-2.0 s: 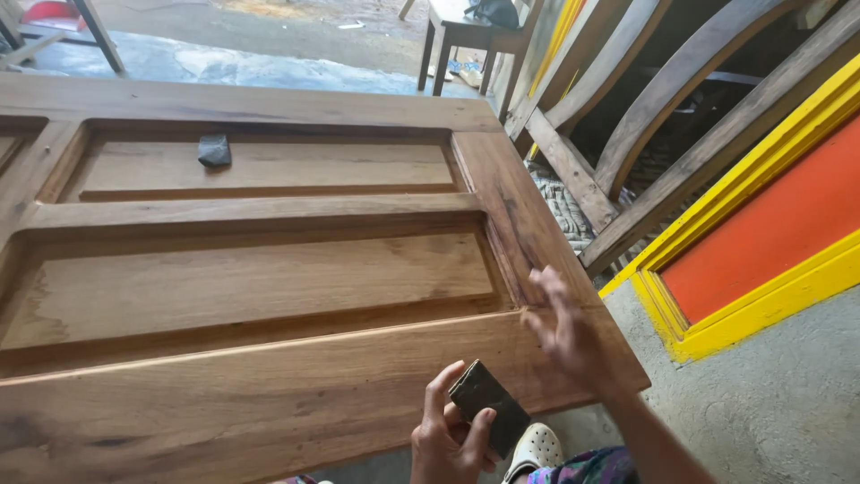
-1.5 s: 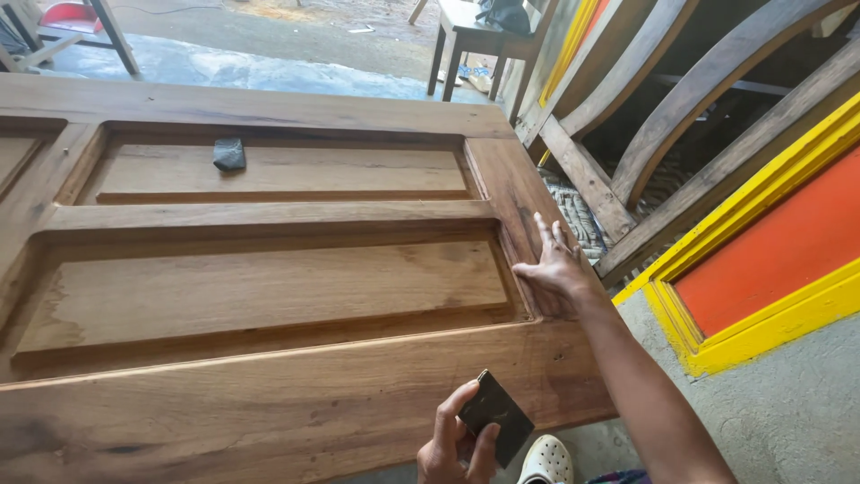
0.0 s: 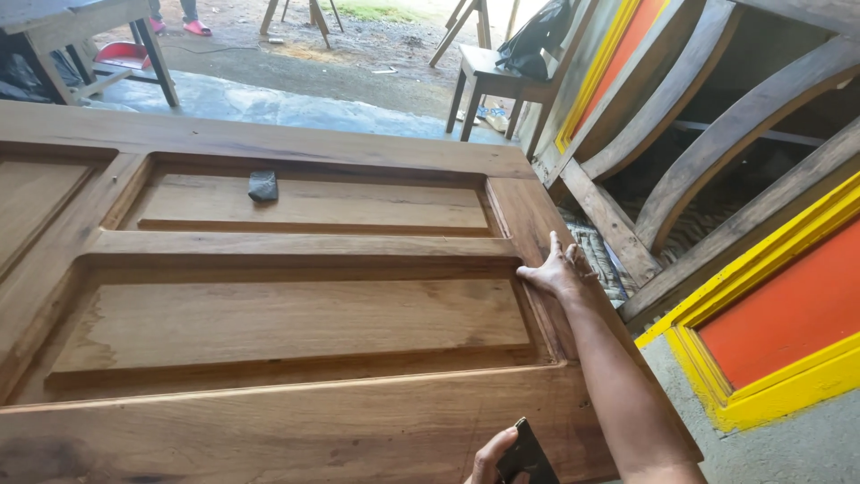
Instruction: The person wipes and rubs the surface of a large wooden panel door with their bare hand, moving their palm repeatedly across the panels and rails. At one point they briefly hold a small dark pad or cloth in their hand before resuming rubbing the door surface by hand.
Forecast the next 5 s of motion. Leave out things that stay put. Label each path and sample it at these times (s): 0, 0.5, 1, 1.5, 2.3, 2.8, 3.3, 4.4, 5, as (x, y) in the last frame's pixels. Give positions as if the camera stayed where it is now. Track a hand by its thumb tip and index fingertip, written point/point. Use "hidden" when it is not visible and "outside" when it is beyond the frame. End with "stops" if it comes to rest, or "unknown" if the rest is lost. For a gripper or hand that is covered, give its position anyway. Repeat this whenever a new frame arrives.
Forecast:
dark rectangular sanding pad: (527, 460) (519, 473) (348, 425) hidden hidden hidden hidden hidden hidden
left hand: (526, 465)/(507, 434) (509, 470)/(493, 410) (364, 405)/(377, 374) (402, 369)/(361, 327) (556, 363)/(553, 313) (186, 338)/(139, 306) (614, 382)/(588, 331) (593, 392)/(557, 350) (104, 435)/(43, 399)
right hand: (516, 273)/(559, 229) (590, 360)/(629, 300) (648, 348)/(612, 354) (649, 350)/(609, 358) (623, 348)/(592, 373) (613, 341)/(588, 357) (622, 347)/(594, 364) (634, 348)/(608, 355) (634, 348)/(609, 359)

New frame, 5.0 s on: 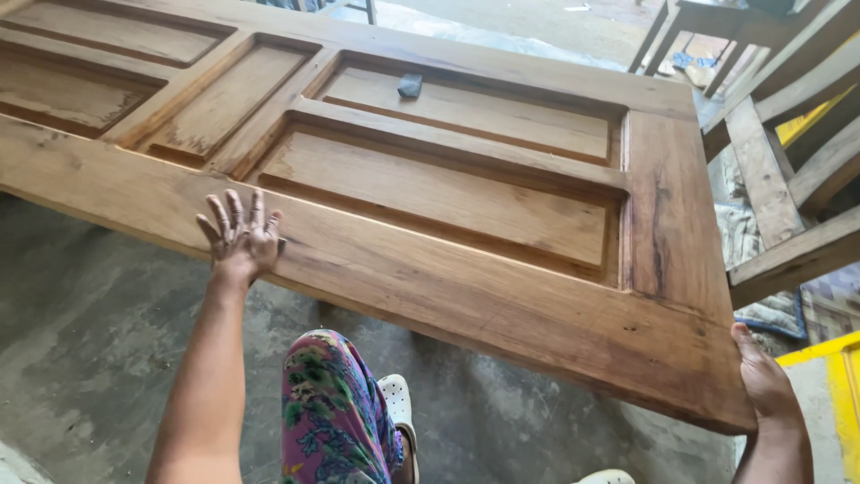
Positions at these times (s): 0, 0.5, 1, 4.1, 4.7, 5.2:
left hand: (287, 218)/(265, 188) (634, 347)/(621, 305) (383, 265)/(384, 256) (561, 275)/(599, 239) (389, 213)/(376, 180) (681, 313)/(690, 264)
right hand: (739, 324)/(704, 330) (730, 318)/(701, 326) (741, 315)/(716, 322) (775, 278)/(742, 281) (769, 341)/(736, 338) (755, 340)/(712, 328)

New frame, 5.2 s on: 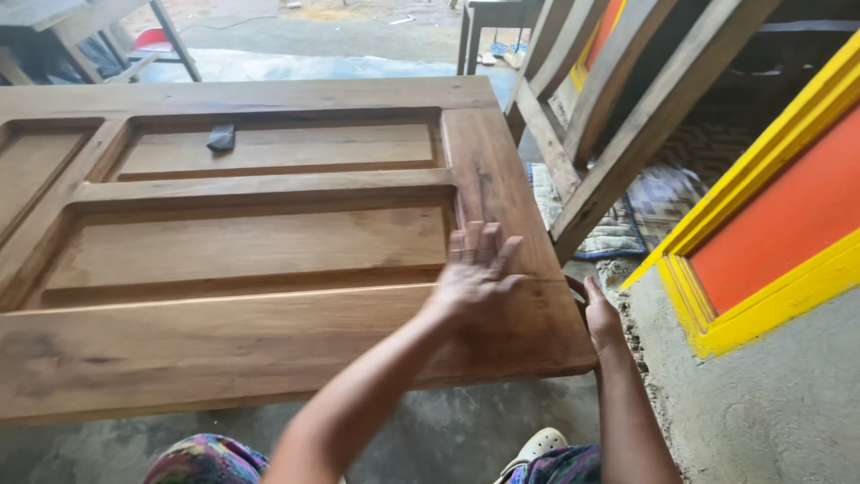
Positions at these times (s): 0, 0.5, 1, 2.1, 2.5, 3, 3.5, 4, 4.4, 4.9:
left hand: (518, 280)/(511, 235) (464, 285)/(463, 244) (605, 302)/(612, 263) (578, 300)/(591, 266) (567, 310)/(587, 280) (563, 315)/(583, 283) (636, 301)/(656, 273) (549, 298)/(571, 273) (618, 294)/(639, 267) (631, 295)/(647, 269)
right hand: (588, 276)/(559, 278) (599, 282)/(563, 282) (608, 290)/(576, 283) (615, 288)/(576, 287) (617, 287)/(580, 284) (636, 291)/(592, 287) (641, 296)/(601, 288) (638, 294)/(592, 288) (644, 298)/(602, 291) (642, 297)/(600, 292)

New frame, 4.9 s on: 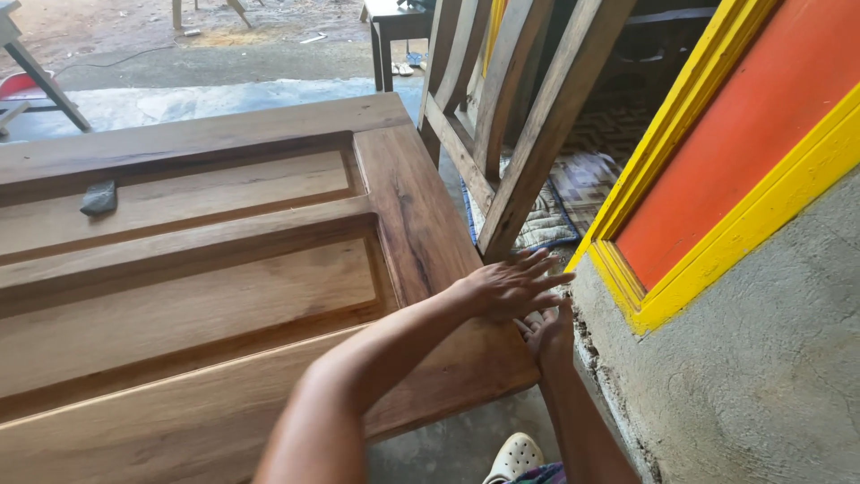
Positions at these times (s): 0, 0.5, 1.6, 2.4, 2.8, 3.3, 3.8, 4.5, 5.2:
left hand: (554, 302)/(568, 272) (473, 333)/(490, 296) (586, 355)/(599, 311) (580, 363)/(586, 317) (486, 398)/(500, 342) (603, 376)/(606, 327) (499, 411)/(513, 355) (484, 402)/(489, 344) (476, 406)/(482, 350)
right hand: (571, 297)/(534, 296) (571, 303)/(532, 301) (546, 329)/(505, 320) (550, 324)/(506, 314) (527, 324)/(498, 320) (533, 321)/(506, 297) (540, 335)/(511, 320) (522, 340)/(502, 330) (526, 347)/(510, 333)

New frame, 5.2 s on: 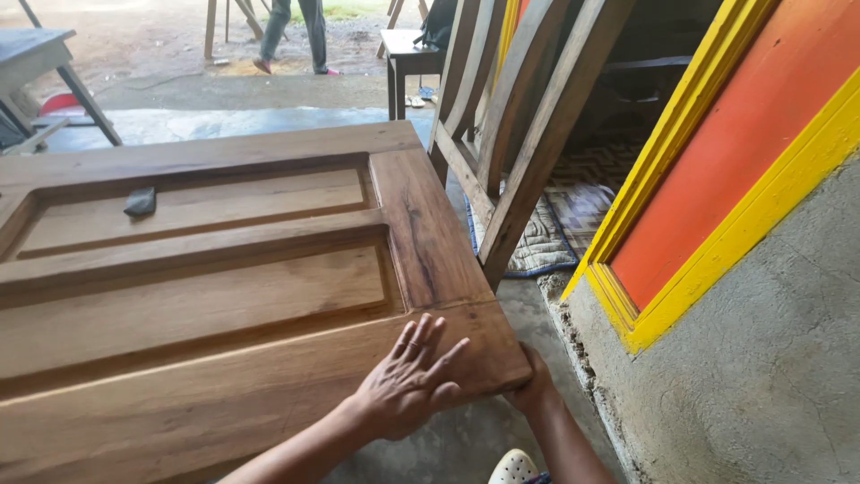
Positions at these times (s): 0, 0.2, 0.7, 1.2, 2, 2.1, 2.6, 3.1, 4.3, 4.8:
left hand: (466, 386)/(472, 337) (546, 366)/(552, 324) (469, 381)/(474, 333) (590, 352)/(591, 317) (586, 360)/(589, 319) (553, 373)/(560, 330) (496, 368)/(503, 322) (471, 383)/(481, 336) (547, 356)/(552, 315) (435, 378)/(446, 333)
right hand: (517, 348)/(503, 336) (545, 337)/(531, 315) (522, 342)/(498, 337) (574, 361)/(580, 325) (566, 366)/(568, 321) (549, 352)/(536, 323) (515, 337)/(490, 333) (519, 339)/(496, 335) (517, 336)/(493, 329) (507, 350)/(491, 339)

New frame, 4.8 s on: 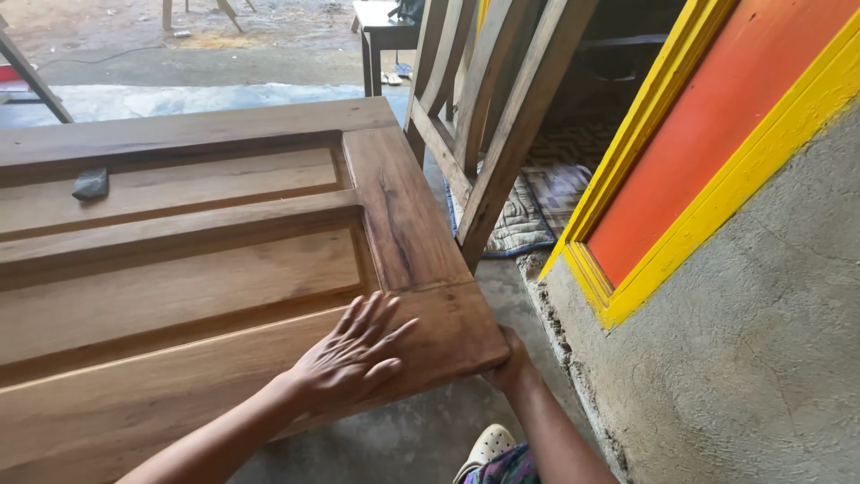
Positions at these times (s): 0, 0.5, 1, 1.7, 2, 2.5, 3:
left hand: (414, 361)/(425, 316) (567, 331)/(574, 296) (460, 363)/(468, 316) (369, 364)/(380, 315) (531, 332)/(543, 297) (410, 342)/(422, 300) (543, 319)/(553, 286)
right hand: (486, 331)/(471, 321) (505, 323)/(485, 306) (491, 329)/(477, 319) (493, 332)/(478, 324) (492, 328)/(472, 318) (497, 330)/(476, 323) (505, 318)/(478, 316)

